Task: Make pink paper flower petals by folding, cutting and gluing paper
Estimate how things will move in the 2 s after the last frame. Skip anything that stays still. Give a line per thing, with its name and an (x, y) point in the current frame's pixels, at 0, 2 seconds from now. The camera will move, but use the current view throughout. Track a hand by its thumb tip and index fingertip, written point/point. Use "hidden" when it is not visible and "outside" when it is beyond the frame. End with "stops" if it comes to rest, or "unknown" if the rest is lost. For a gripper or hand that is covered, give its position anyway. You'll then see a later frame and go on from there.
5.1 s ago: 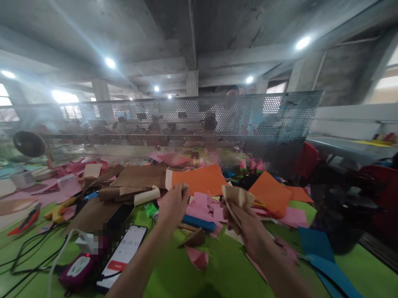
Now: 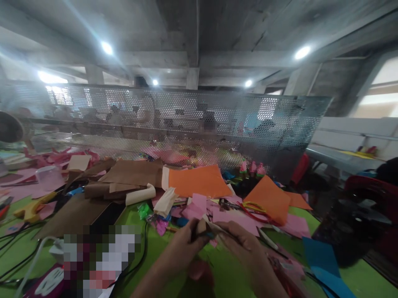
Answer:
beige crinkled paper: (215, 228) (225, 240)
small brown paper piece: (200, 229) (207, 245)
left hand: (209, 237)/(208, 231) (214, 255)/(210, 251)
right hand: (218, 233)/(210, 226) (220, 239)/(219, 229)

